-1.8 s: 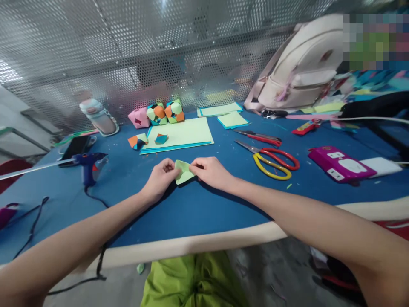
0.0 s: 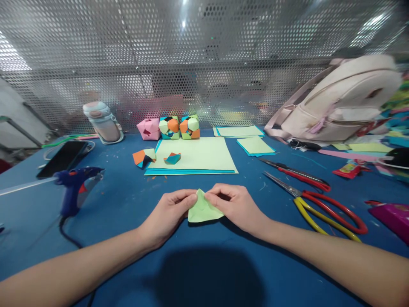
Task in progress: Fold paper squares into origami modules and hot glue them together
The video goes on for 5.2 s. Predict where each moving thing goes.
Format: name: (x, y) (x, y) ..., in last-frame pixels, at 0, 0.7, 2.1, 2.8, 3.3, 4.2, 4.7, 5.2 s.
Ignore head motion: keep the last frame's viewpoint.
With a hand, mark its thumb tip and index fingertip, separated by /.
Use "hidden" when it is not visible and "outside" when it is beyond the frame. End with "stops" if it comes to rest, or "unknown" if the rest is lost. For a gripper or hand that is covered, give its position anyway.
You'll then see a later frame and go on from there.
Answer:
light green folded origami paper: (203, 209) (203, 211) (201, 216) (198, 213) (195, 213) (181, 179) stops
stack of green and blue paper squares: (256, 146) (256, 146) (256, 146) (256, 146) (256, 146) (246, 143) (251, 142) (257, 126)
left hand: (200, 197)/(208, 193) (200, 199)/(203, 202) (199, 201)/(196, 206) (195, 209)/(193, 210) (189, 207)/(189, 207) (182, 183)/(182, 172) (176, 176)/(175, 166) (188, 185)/(190, 180)
right hand: (206, 196)/(206, 206) (206, 199)/(206, 209) (200, 201)/(211, 212) (202, 207)/(209, 216) (200, 208)/(199, 213) (248, 153)/(245, 147) (258, 144)/(258, 145) (269, 125)/(269, 132)

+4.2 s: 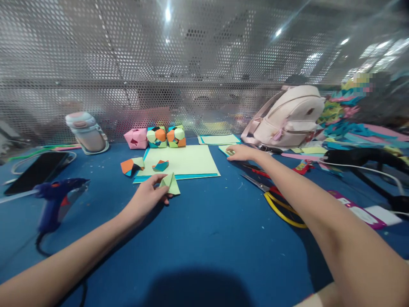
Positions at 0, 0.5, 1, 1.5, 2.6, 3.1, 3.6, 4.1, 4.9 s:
stack of green and blue paper squares: (227, 150) (231, 149) (234, 136) (213, 189) (211, 199) (211, 199) (211, 204) (202, 188) (201, 192)
left hand: (172, 187)/(172, 178) (166, 181)/(165, 172) (178, 187)/(179, 184) (195, 190)/(200, 190) (197, 206)/(199, 195) (197, 204)/(199, 194) (202, 206)/(200, 199) (192, 198)/(190, 182) (194, 198)/(196, 185)
right hand: (229, 159)/(226, 153) (236, 151)/(236, 152) (242, 135)/(242, 140) (223, 179)/(221, 173) (217, 191)/(211, 181) (217, 190)/(215, 182) (214, 193)/(213, 185) (209, 199)/(221, 203) (216, 195)/(217, 179)

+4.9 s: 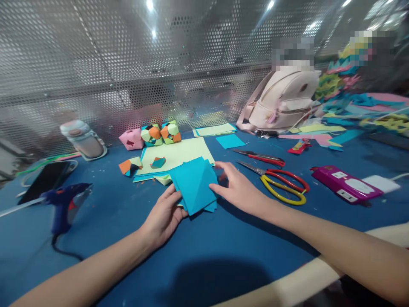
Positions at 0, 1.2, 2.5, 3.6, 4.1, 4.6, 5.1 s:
stack of green and blue paper squares: (192, 182) (176, 177) (197, 197) (217, 139) (226, 143) stops
blue paper square: (195, 186) (213, 171) (220, 216) stops
left hand: (189, 189)/(190, 177) (178, 185)/(174, 182) (187, 199)/(190, 199) (195, 201)/(198, 194) stops
right hand: (211, 184)/(211, 169) (222, 165)/(241, 177) (207, 206)/(204, 199) (217, 145)/(219, 140) (221, 163)/(225, 161) (224, 211)/(211, 185) (221, 209)/(203, 196)

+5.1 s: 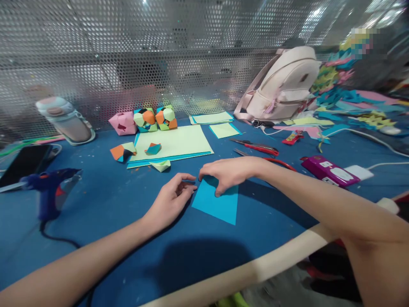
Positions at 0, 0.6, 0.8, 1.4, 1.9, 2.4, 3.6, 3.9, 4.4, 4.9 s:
blue paper square: (217, 200) (199, 188) (203, 192) (202, 187) (197, 186) (196, 183) stops
left hand: (194, 186)/(196, 181) (188, 180)/(190, 181) (185, 183)/(188, 179) (185, 181)/(185, 177) (182, 180)/(182, 177) (181, 177)/(179, 175) (170, 177)/(176, 175) (173, 181)/(180, 177) (176, 180)/(179, 183) (176, 181)/(179, 183)
right hand: (218, 194)/(200, 182) (202, 180)/(206, 178) (207, 181)/(211, 181) (210, 183)/(206, 184) (210, 194)/(208, 192) (210, 189)/(205, 192) (209, 189)/(204, 192) (210, 190)/(203, 192) (209, 191)/(206, 193) (210, 192)/(209, 195)

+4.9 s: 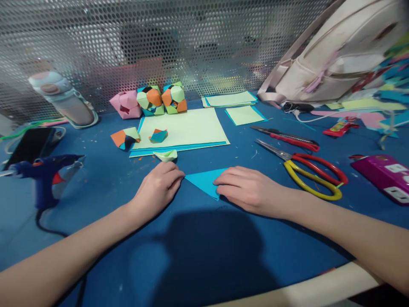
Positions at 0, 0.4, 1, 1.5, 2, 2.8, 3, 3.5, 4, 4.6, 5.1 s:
left hand: (181, 177)/(185, 179) (181, 177)/(185, 178) (181, 176)/(185, 178) (181, 176)/(185, 178) (188, 183)/(193, 178) (217, 225)/(211, 192) (215, 224)/(208, 190) (211, 220)/(199, 182) (201, 192)/(198, 167) (195, 180)/(188, 187) (196, 174)/(190, 177)
right hand: (223, 194)/(220, 196) (225, 194)/(222, 197) (224, 195)/(223, 198) (225, 196)/(224, 199) (224, 196)/(223, 198) (214, 200)/(206, 182) (211, 198)/(207, 180) (218, 193)/(234, 171) (223, 175)/(215, 171) (213, 183)/(217, 150) (222, 179)/(213, 152)

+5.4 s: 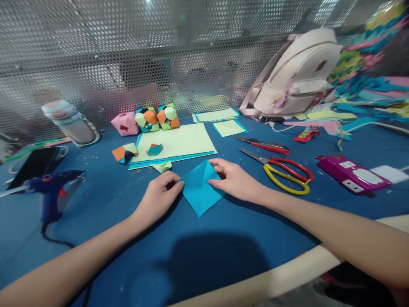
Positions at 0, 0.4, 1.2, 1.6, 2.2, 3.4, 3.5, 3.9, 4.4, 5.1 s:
blue paper square: (201, 188) (200, 195) (194, 201) (194, 201) (192, 201) (192, 202) (192, 202) (191, 202) (192, 203) (192, 198)
left hand: (184, 181)/(182, 188) (179, 182)/(181, 184) (175, 181)/(182, 181) (177, 181)/(182, 183) (177, 181)/(183, 183) (176, 181)/(181, 183) (176, 181)/(181, 183) (175, 181)/(180, 183) (178, 182)/(183, 184) (188, 209)/(194, 216)
right hand: (210, 181)/(204, 165) (211, 185)/(205, 189) (208, 201)/(192, 200) (207, 203)/(193, 200) (206, 207)/(198, 208) (206, 210)/(201, 212) (206, 210)/(201, 212) (205, 212)/(199, 212) stops

